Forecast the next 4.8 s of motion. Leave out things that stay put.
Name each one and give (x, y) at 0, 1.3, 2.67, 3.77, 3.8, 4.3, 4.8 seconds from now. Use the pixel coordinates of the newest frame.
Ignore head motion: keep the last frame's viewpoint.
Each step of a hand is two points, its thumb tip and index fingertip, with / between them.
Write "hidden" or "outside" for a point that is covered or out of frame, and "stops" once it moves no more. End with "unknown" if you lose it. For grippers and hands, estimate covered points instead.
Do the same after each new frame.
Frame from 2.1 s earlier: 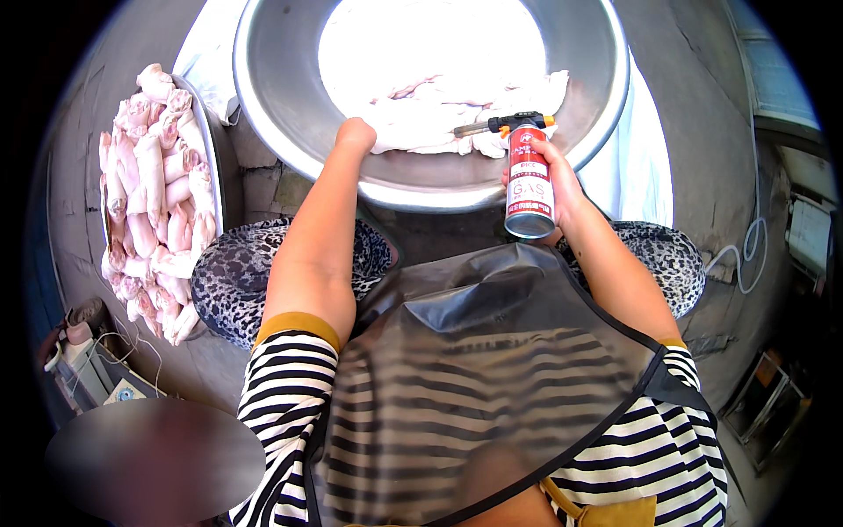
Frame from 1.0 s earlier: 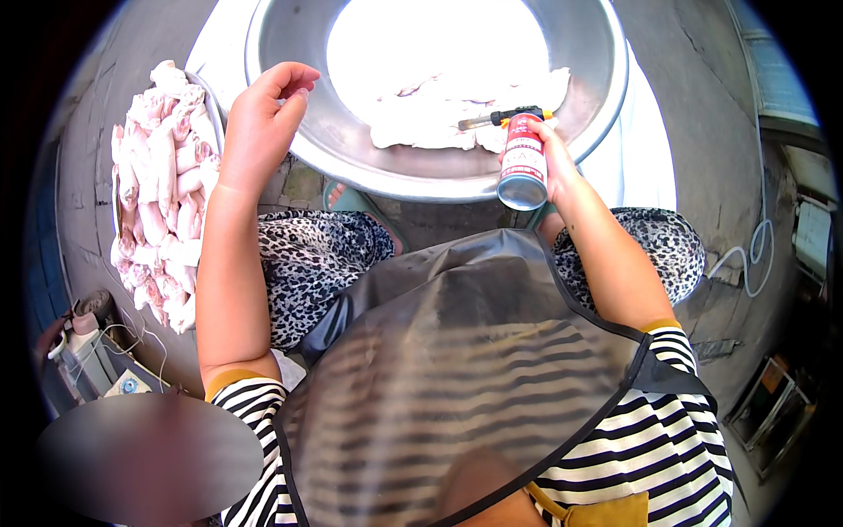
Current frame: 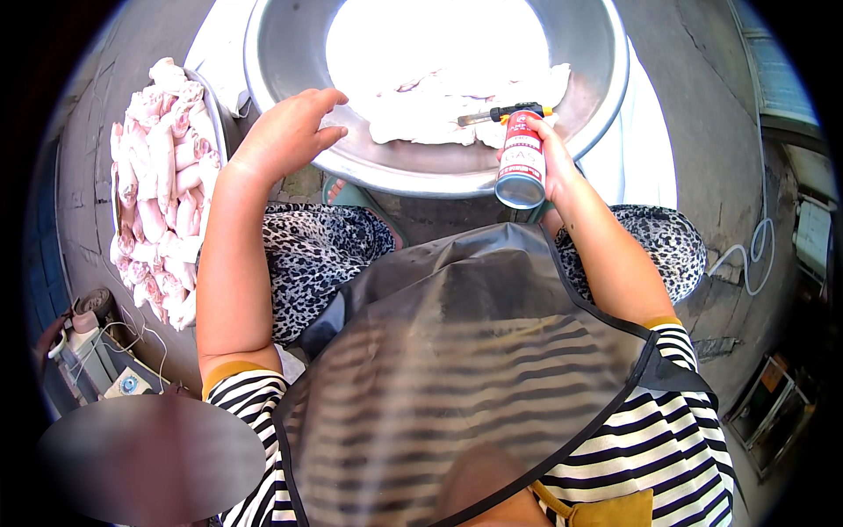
red gas canister with torch head: (522, 157) (521, 158) (547, 153) (549, 128) (551, 130) (555, 145) (551, 145)
pale pig trotter: (415, 130) (415, 130) (432, 126) hidden hidden hidden hidden
left hand: (338, 126)/(339, 100) (343, 128)/(345, 102) (396, 149)/(397, 131) (196, 135)/(192, 118) (215, 116)/(213, 99) (397, 113)/(394, 108) (402, 124)/(393, 124)
right hand: (527, 117)/(510, 130) (527, 119)/(509, 131) (559, 112)/(535, 121) (578, 96)/(551, 99) (578, 95)/(551, 98) (577, 113)/(555, 117) (571, 111)/(550, 114)

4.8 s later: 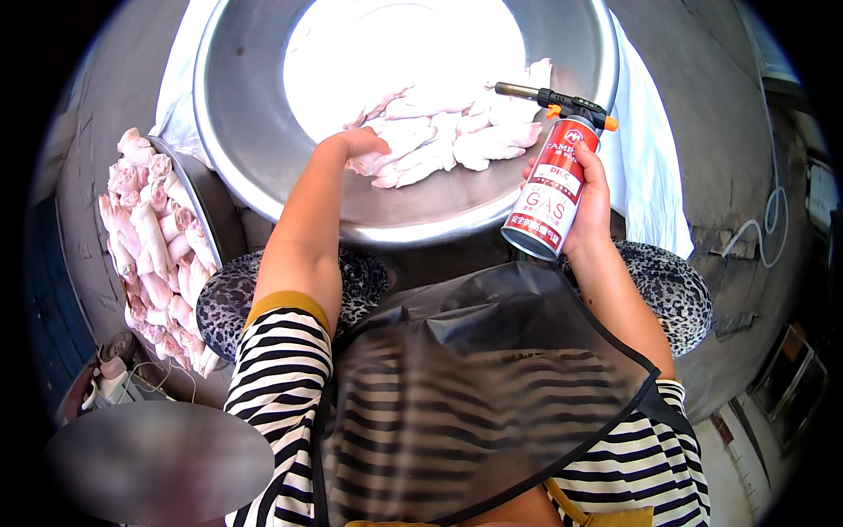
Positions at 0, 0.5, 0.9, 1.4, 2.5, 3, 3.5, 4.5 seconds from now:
pale pig trotter: (395, 142) (429, 148) (427, 155) (420, 165) stops
left hand: (388, 151)/(379, 149) (396, 168)/(404, 137) (397, 176)/(392, 147) (310, 120)/(307, 95) (281, 180)/(277, 143) stops
right hand: (578, 142)/(553, 143) (583, 135)/(551, 138) (562, 145)/(542, 154) (540, 149)/(525, 160) (540, 144)/(524, 150) stops

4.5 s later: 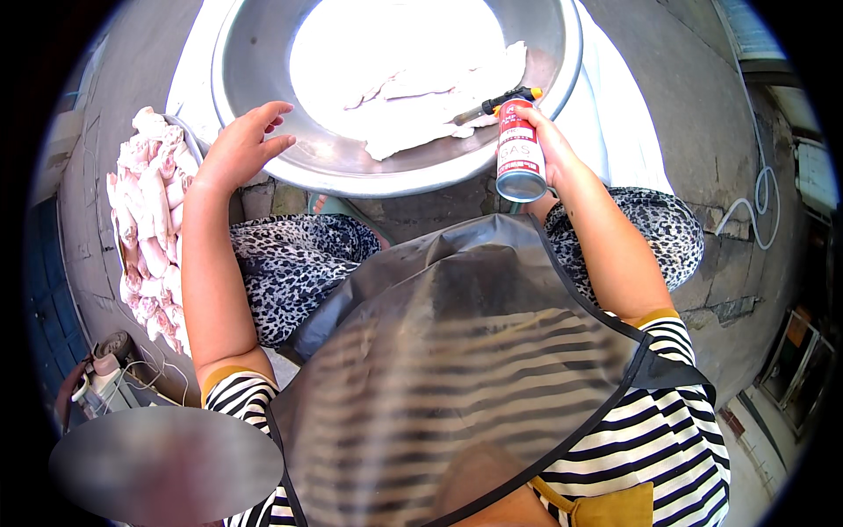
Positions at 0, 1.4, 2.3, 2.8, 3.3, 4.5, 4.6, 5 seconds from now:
red gas canister with torch head: (519, 148) (522, 148) (520, 150) (522, 146) (524, 135) (533, 139) stops
pale pig trotter: (411, 137) (411, 137) (416, 129) (415, 122) (372, 104) (368, 106) (367, 107) (360, 109)
left hand: (285, 138)/(286, 109) (293, 131)/(292, 103) (387, 158)/(385, 130) (382, 146)/(378, 127) (338, 135)/(328, 105) (341, 133)/(328, 106) (340, 133)/(327, 105) (332, 131)/(319, 104)
right hand: (517, 107)/(504, 117) (521, 107)/(507, 120) (518, 110)/(507, 122) (522, 106)/(510, 121) (529, 88)/(500, 105) (536, 91)/(505, 106) stops

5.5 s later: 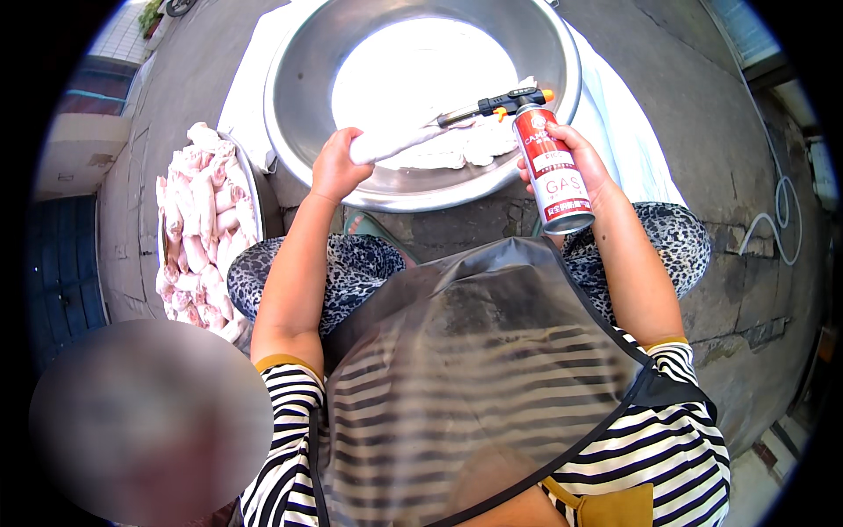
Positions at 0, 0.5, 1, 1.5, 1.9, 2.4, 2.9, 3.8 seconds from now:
red gas canister with torch head: (552, 167) (550, 165) (558, 152) (565, 149) (562, 149) (570, 155) (566, 155) (560, 151)
pale pig trotter: (394, 141) (391, 141) (301, 135) hidden hidden hidden hidden hidden
pale pig trotter: (400, 125) (400, 125) (400, 125) (400, 125) (400, 125) (412, 115) (423, 109) (453, 133)
left hand: (369, 162)/(359, 135) (367, 163)/(361, 137) (280, 166)/(273, 137) (180, 248)/(172, 241) (291, 118)/(289, 109) (408, 128)/(395, 116) (419, 121)/(419, 93) (453, 166)/(431, 154)
right hand: (550, 122)/(523, 141) (548, 121)/(525, 142) (557, 111)/(534, 129) (572, 108)/(545, 129) (576, 106)/(551, 118) (588, 116)/(566, 127) (586, 117)/(564, 129) (582, 110)/(554, 121)

